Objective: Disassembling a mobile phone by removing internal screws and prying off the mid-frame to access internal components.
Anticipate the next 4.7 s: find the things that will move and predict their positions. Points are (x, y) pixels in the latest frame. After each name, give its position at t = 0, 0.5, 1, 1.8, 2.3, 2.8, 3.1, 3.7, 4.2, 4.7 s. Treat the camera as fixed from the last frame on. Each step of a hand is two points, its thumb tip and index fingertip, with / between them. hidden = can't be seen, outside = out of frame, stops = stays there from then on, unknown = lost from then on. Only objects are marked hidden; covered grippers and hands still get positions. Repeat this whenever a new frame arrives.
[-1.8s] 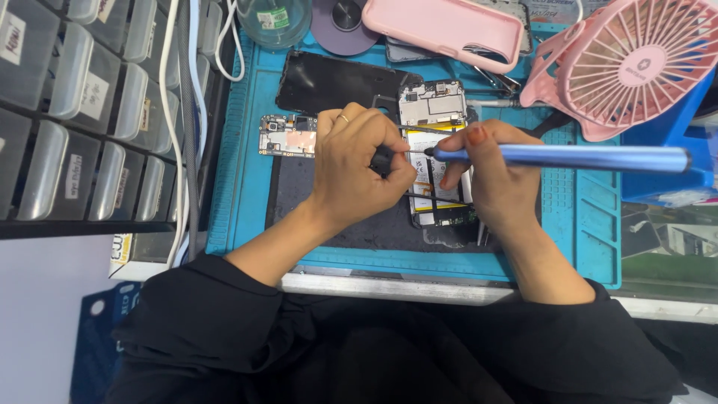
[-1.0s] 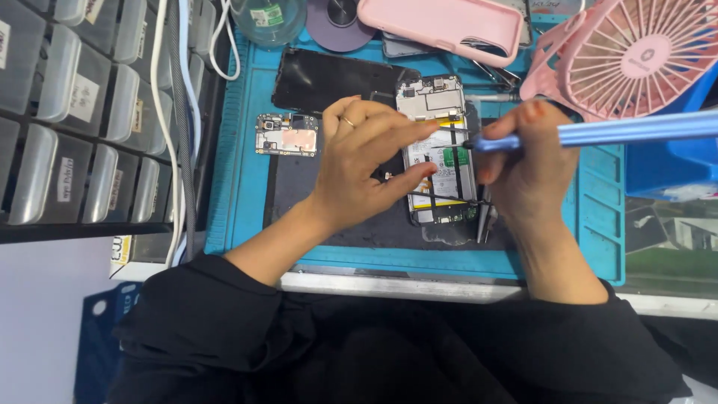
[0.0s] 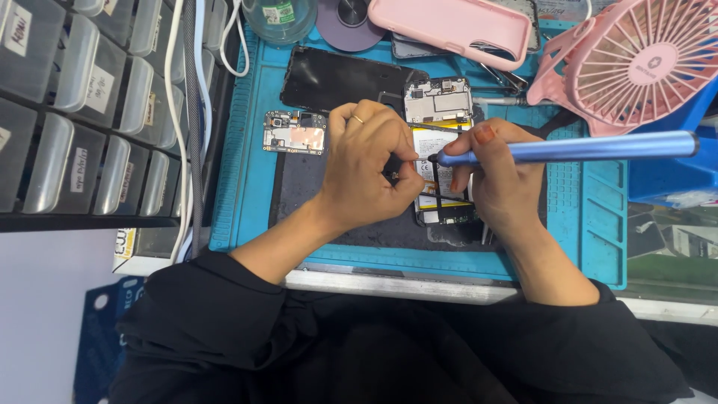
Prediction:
blue pen-shaped electric tool: (567, 150) (591, 140) (582, 162) (618, 152) (586, 151) (643, 130) (610, 92) (598, 97) (573, 117) (582, 117)
black plastic phone mid-frame: (396, 164) (398, 163) (398, 161) (398, 161) (405, 162) (401, 156) (392, 150) (392, 146) (392, 152) (391, 144)
left hand: (405, 164)/(409, 167) (415, 169)/(419, 166) (422, 164)/(416, 162) (409, 148)/(400, 150) (432, 159)/(421, 160) (379, 132)/(359, 156) (401, 175)/(368, 100) (410, 182)/(364, 127) (391, 129)/(361, 132) (383, 114)/(369, 126)
right hand: (481, 126)/(451, 155) (502, 121)/(472, 150) (491, 134)/(465, 159) (525, 125)/(491, 150) (501, 124)/(470, 151) (626, 94)/(558, 126) (618, 92)/(567, 89) (634, 88)/(564, 91) (613, 81)/(567, 60) (624, 81)/(582, 78)

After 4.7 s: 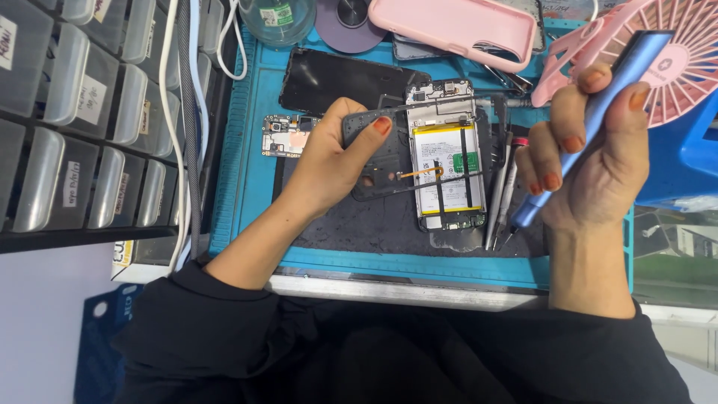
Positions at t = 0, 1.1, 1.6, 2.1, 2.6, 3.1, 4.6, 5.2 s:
blue pen-shaped electric tool: (590, 127) (568, 121) (530, 203) (484, 212) stops
black plastic phone mid-frame: (393, 151) (401, 143) (413, 152) stops
left hand: (385, 122)/(371, 133) (401, 144)/(398, 112) (403, 145)/(417, 121) (403, 145)/(419, 125) (404, 146)/(420, 126) stops
right hand: (634, 91)/(590, 87) (633, 106)/(549, 92) (467, 172)/(491, 158) (434, 179)/(458, 177) stops

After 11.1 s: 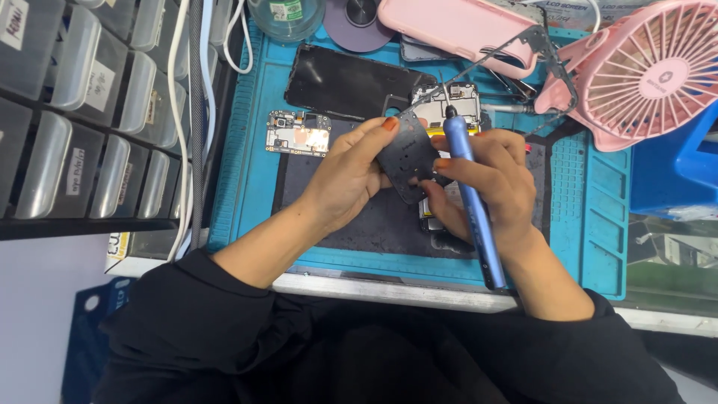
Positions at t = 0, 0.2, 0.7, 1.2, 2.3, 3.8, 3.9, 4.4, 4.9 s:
blue pen-shaped electric tool: (472, 196) (483, 204) (499, 217) (500, 222) (490, 241) (538, 219) (539, 219) (495, 225) (483, 226)
black plastic phone mid-frame: (417, 154) (422, 160) (442, 182) (441, 191) (441, 206) (458, 191) (459, 190) (429, 156) (415, 150)
left hand: (394, 122)/(424, 123) (400, 131)/(418, 143) (409, 155)/(415, 150) (406, 157)/(412, 157) (427, 177)/(411, 177) (402, 154)/(408, 123) (405, 145)/(413, 139) (414, 147)/(425, 137) (399, 136)/(411, 132)
right hand: (424, 177)/(445, 168) (449, 173)/(451, 178) (473, 183)/(461, 192) (465, 189)/(461, 206) (451, 224)/(456, 235) (519, 184)/(523, 205) (518, 184)/(524, 205) (463, 228)/(458, 187) (451, 196)/(470, 186)

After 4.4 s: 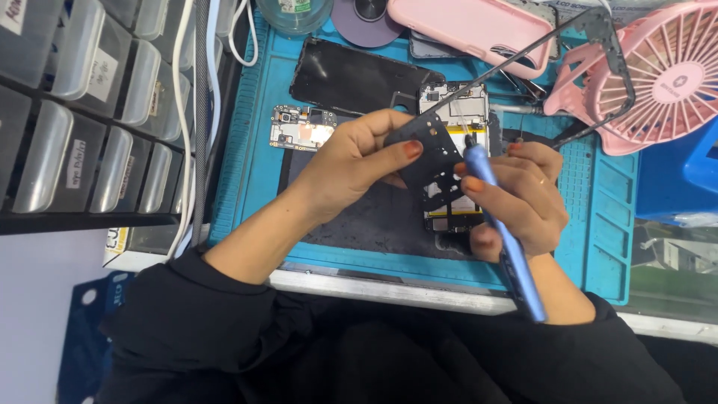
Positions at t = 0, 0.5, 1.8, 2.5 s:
black plastic phone mid-frame: (438, 156) (423, 150) (428, 154) (429, 156)
left hand: (422, 147)/(433, 137) (407, 135)/(419, 131) (414, 140)/(429, 134) (415, 141)/(430, 135)
right hand: (470, 231)/(466, 189) (459, 197)/(478, 188) stops

